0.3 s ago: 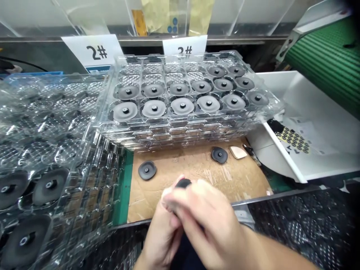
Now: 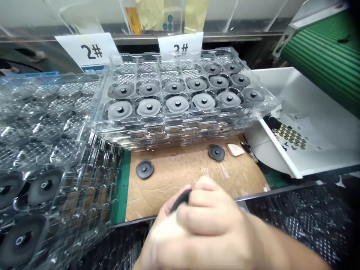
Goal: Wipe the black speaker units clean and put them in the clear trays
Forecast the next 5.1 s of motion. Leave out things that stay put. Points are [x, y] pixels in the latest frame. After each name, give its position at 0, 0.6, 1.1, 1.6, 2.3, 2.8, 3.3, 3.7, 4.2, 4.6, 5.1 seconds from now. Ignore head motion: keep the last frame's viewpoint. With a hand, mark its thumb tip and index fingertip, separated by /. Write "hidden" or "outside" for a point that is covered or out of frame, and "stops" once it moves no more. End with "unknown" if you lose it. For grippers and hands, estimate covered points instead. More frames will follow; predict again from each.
black speaker unit: [175, 190] [172, 190] [170, 191] [174, 189] [185, 182] [201, 193] [200, 195] [172, 184] [159, 189] [160, 195] [170, 190]
cream wedge sponge: [166, 231] [158, 234] [192, 184] [168, 205] [213, 196] [223, 211] [227, 192] [202, 180] [194, 175] [168, 214] [180, 197]
right hand: [190, 241]/[168, 242] [177, 216]/[157, 216] [191, 186]/[184, 182] [184, 208]/[168, 199] [215, 190]/[208, 186] [222, 204]/[209, 200] [231, 188]/[221, 182] [200, 186]/[199, 174] [194, 176]/[190, 167] [175, 207]/[164, 201] [190, 200]/[176, 193]

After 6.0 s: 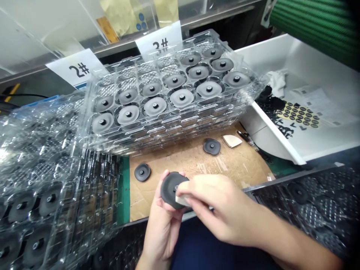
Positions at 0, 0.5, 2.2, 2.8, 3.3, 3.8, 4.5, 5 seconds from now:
black speaker unit: [175, 190] [164, 189] [148, 230] [179, 207] [174, 204] [169, 201] [143, 200] [147, 218]
cream wedge sponge: [183, 199] [179, 205] [138, 205] [169, 231] [188, 185] [161, 188] [119, 224] [160, 214]
left hand: [173, 194]/[164, 173] [162, 196]/[156, 172] [147, 249]/[162, 201] [173, 215]/[183, 186] unknown
right hand: [190, 202]/[176, 200] [188, 206]/[177, 207] [156, 208]/[137, 211] [193, 229]/[167, 226] [191, 195]/[177, 199] [176, 190]/[159, 194] [133, 224]/[116, 225] [166, 216]/[150, 214]

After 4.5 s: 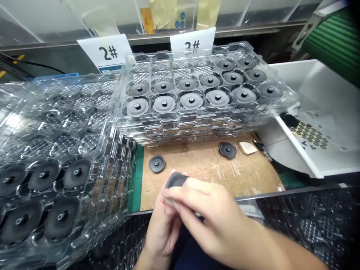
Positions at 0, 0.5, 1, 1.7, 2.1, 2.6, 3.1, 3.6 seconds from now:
black speaker unit: [177, 185] [190, 200] [211, 210] [229, 203] [229, 187] [222, 191] [208, 195] [203, 213]
cream wedge sponge: [170, 201] [208, 198] [194, 201] [226, 202] [239, 202] [216, 166] [204, 173] [204, 173]
left hand: [176, 196]/[174, 174] [186, 210]/[188, 177] [205, 207]/[204, 177] [221, 198]/[217, 175] [229, 187]/[223, 168] [209, 197]/[212, 172] [210, 210]/[181, 168] [209, 234]/[175, 174]
right hand: [184, 203]/[168, 201] [213, 200]/[197, 197] [224, 194]/[204, 197] [252, 187]/[237, 179] [244, 196]/[234, 190] [224, 168]/[216, 163] [229, 184]/[221, 179] [221, 223]/[209, 209]

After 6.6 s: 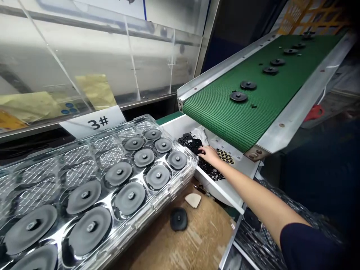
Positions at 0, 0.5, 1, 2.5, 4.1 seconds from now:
black speaker unit: [195, 146] [197, 148] [214, 168] outside hidden
right hand: [199, 152]/[200, 148] [198, 149]/[198, 145] [224, 166]/[220, 162] unknown

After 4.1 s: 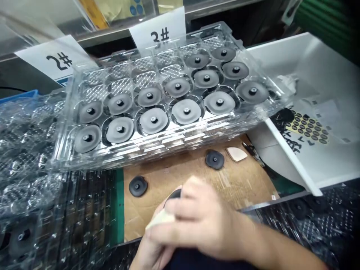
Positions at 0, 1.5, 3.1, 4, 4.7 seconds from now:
black speaker unit: hidden [165, 257] outside [168, 248] [167, 269]
cream wedge sponge: [161, 221] outside outside [175, 241] outside
right hand: [176, 215]/[163, 217] outside outside [184, 251]/[171, 233] outside

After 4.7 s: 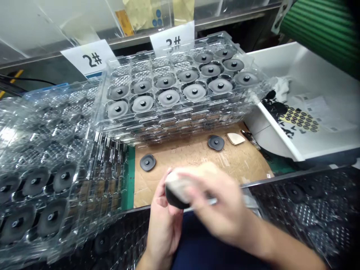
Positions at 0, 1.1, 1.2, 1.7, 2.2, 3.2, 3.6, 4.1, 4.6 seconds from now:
black speaker unit: [178, 192] [173, 194] [169, 195] [173, 198] [177, 196] [172, 199] [183, 206] [191, 204] [193, 209]
cream wedge sponge: [179, 184] [166, 174] [186, 157] [183, 171] [179, 185] [164, 216] [187, 173] [218, 175] hidden
left hand: [174, 195]/[168, 172] [166, 196]/[168, 173] [164, 199]/[166, 174] [163, 199]/[173, 179] [170, 199]/[172, 178] [167, 209]/[171, 176] [180, 208]/[183, 179] [187, 208]/[192, 181] [185, 195]/[194, 184]
right hand: [194, 190]/[181, 177] [184, 177]/[169, 179] [193, 161]/[181, 157] [194, 176]/[179, 168] [190, 198]/[174, 186] [180, 220]/[162, 214] [196, 181]/[179, 181] [220, 181]/[208, 172] [199, 208]/[181, 208]

